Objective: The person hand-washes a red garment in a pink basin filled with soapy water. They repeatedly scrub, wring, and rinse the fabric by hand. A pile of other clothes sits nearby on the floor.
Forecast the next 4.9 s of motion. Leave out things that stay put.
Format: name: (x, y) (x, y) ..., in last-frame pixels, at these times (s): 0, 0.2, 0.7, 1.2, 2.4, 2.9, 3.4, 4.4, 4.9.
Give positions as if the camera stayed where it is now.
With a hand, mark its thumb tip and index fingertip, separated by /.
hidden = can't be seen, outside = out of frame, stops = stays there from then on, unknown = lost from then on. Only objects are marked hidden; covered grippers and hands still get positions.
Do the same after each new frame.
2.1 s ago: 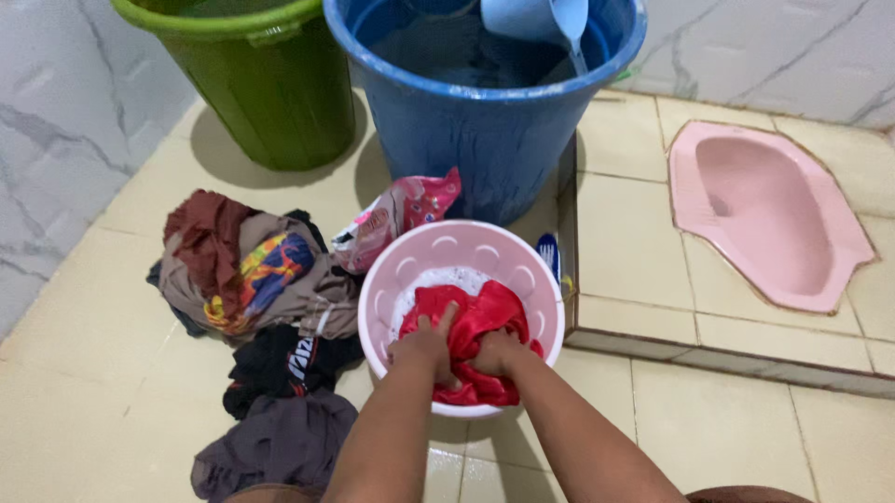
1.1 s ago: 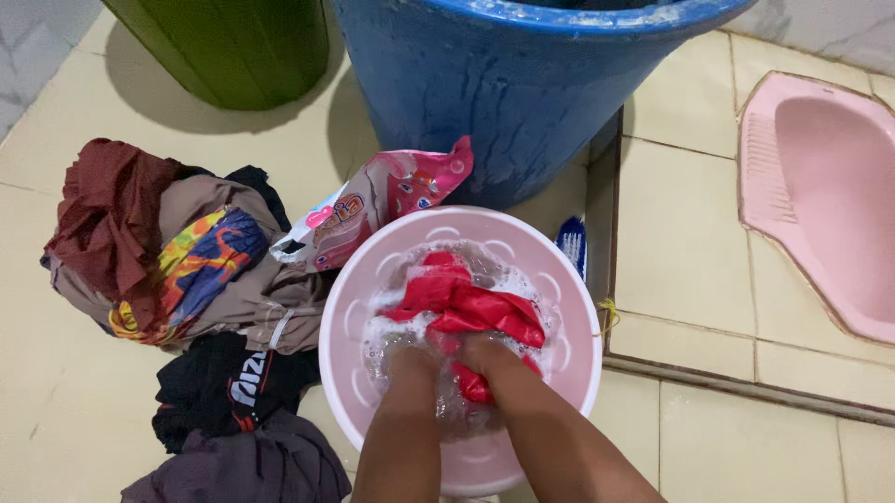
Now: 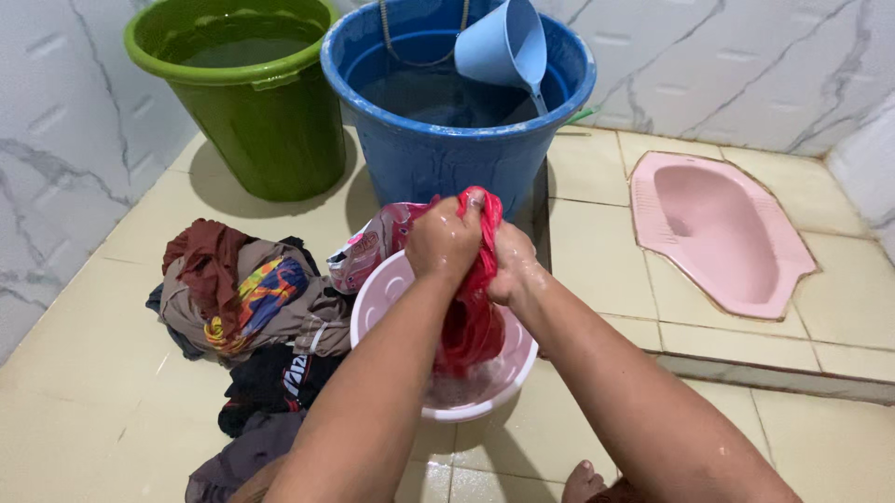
red garment: (473, 286) (477, 301) (472, 298) (472, 291) (478, 354) (502, 354) (475, 357) (447, 332) (463, 312)
left hand: (479, 193)/(466, 213) (532, 232)/(512, 250) (457, 191)/(452, 205) (486, 183)/(445, 126) (514, 197)/(487, 221) (565, 230)/(537, 251) (533, 215)/(502, 245) (429, 164)/(417, 210) (449, 161)/(438, 144)
right hand: (480, 209)/(463, 221) (538, 204)/(507, 218) (498, 181)/(467, 201) (502, 199)/(470, 194) (477, 194)/(466, 208) (523, 192)/(500, 203) (510, 195)/(487, 210) (435, 217)/(420, 239) (468, 230)/(456, 216)

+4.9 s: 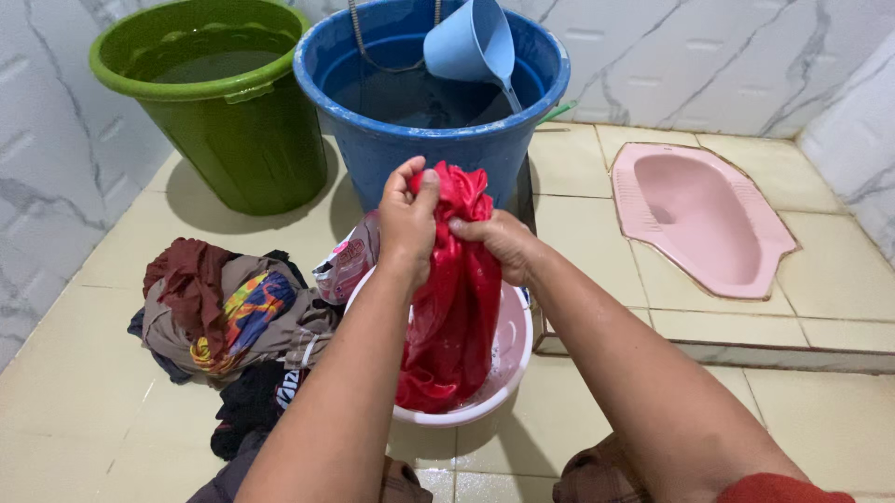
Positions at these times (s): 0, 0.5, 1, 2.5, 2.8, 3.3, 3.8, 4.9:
red garment: (452, 293) (464, 271) (450, 250) (435, 307) (467, 269) (443, 302) (466, 285) (449, 313)
left hand: (433, 170)/(424, 160) (450, 199)/(454, 201) (561, 241)/(512, 254) (432, 186)/(419, 227) (545, 229)/(507, 260) (404, 181)/(416, 200) (416, 228)/(415, 226) (454, 201)/(444, 223)
right hand: (451, 225)/(442, 217) (504, 154)/(469, 172) (497, 196)/(470, 196) (433, 216)/(422, 236) (516, 216)/(475, 232) (438, 231)/(422, 219) (515, 171)/(504, 185) (444, 206)/(416, 225)

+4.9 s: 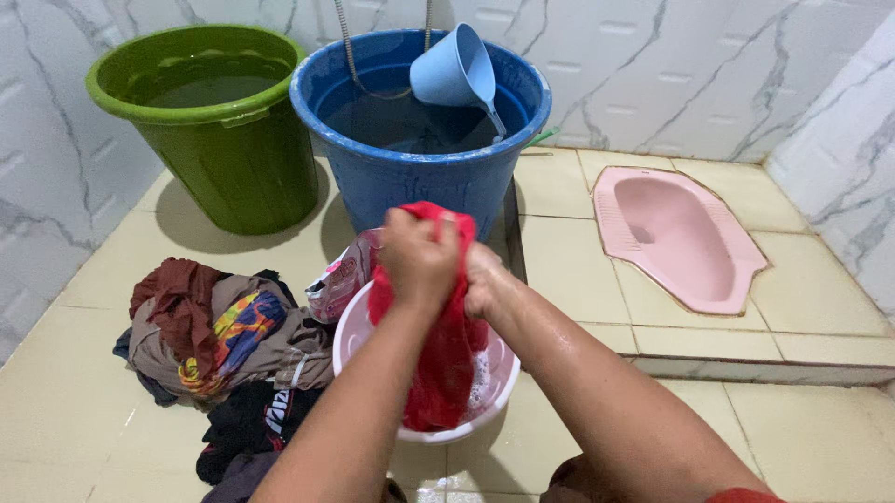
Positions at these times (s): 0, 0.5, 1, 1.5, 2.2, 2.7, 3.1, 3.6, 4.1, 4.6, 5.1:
red garment: (445, 328) (440, 328) (466, 336) (451, 311) (455, 333) (469, 338) (452, 291) (440, 307) (434, 302) (455, 306) (441, 318)
left hand: (450, 219)/(440, 240) (427, 211)/(422, 220) (455, 207)/(453, 231) (407, 204)/(427, 225) (486, 233)/(467, 254) (499, 235)/(487, 257) (542, 256)/(516, 278) (507, 241)/(492, 269) (405, 206)/(416, 219) (481, 240)/(472, 224) (464, 220)/(442, 246)
right hand: (439, 224)/(413, 243) (434, 235)/(417, 256) (449, 221)/(431, 238) (505, 182)/(486, 192) (463, 230)/(447, 246) (468, 234)/(457, 246) (523, 244)/(490, 254) (485, 219)/(462, 231) (463, 192)/(431, 207) (493, 204)/(470, 211) (455, 230)/(441, 240)

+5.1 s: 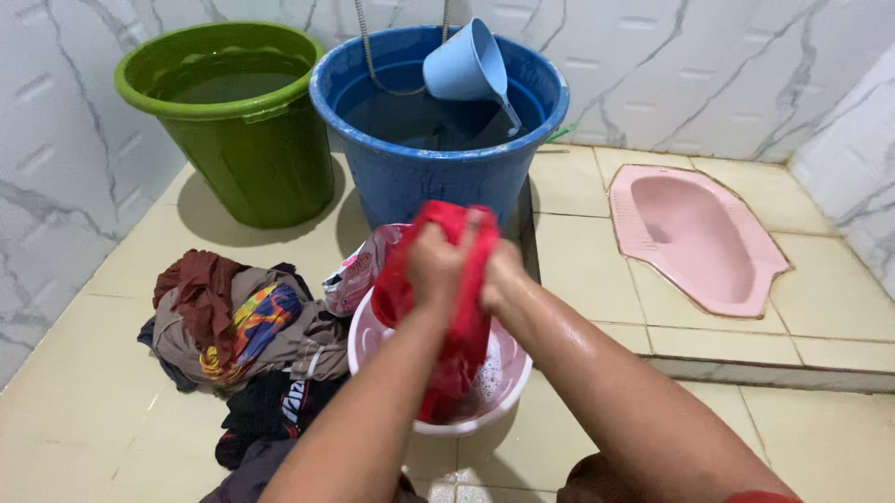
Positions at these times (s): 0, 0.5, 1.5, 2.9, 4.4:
red garment: (454, 314) (448, 318) (443, 279) (469, 327) (450, 320)
left hand: (480, 219)/(457, 243) (474, 218)/(453, 244) (438, 191)/(440, 194) (487, 218)/(480, 244) (508, 263)/(500, 286)
right hand: (470, 229)/(456, 238) (468, 233)/(450, 244) (465, 263)/(449, 243) (495, 230)/(477, 246) (506, 242)/(488, 253)

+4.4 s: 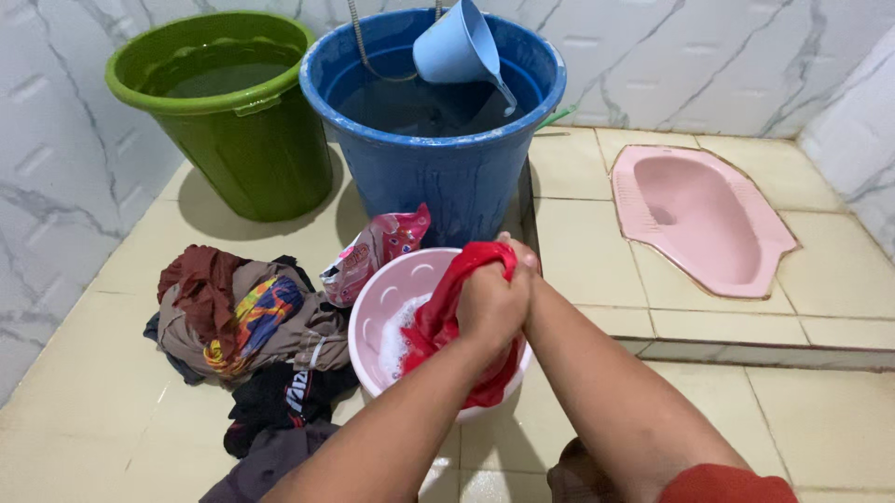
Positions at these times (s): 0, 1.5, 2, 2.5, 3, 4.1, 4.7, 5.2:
red garment: (450, 310) (473, 310) (439, 309) (443, 304) (459, 308) (429, 292) (463, 310) (440, 299)
left hand: (507, 251)/(500, 275) (469, 203)/(461, 232) (430, 188)/(428, 220) (422, 187)/(424, 222) (446, 197)/(444, 228) (490, 250)/(470, 246) (478, 273)/(482, 263) (476, 242)/(468, 223)
right hand: (505, 229)/(487, 241) (475, 196)/(468, 214) (447, 211)/(434, 230) (444, 212)/(435, 232) (459, 203)/(446, 220) (499, 221)/(474, 234) (513, 185)/(476, 196) (454, 216)/(435, 221)

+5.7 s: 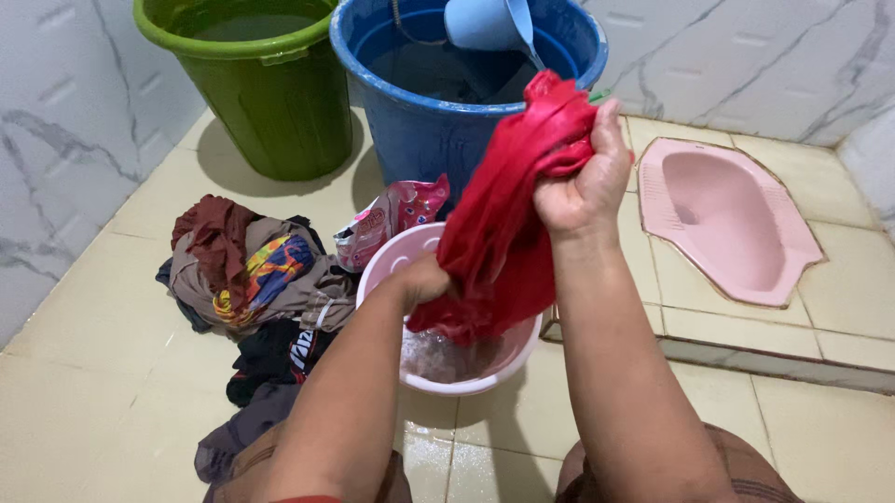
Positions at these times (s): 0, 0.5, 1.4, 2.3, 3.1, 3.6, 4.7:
red garment: (506, 224) (458, 282) (501, 299) (491, 264) (482, 305) (464, 298) (455, 283)
left hand: (459, 288)/(468, 272) (521, 262)/(509, 249) (544, 251)/(526, 246) (508, 200)/(476, 230) (551, 237)/(516, 242) (533, 250)/(529, 234) (536, 276)/(529, 260)
right hand: (620, 101)/(573, 86) (527, 216)/(477, 237) (544, 207)/(507, 225) (579, 160)/(530, 168) (531, 204)/(524, 209) (529, 187)/(512, 200) (539, 214)/(490, 228)

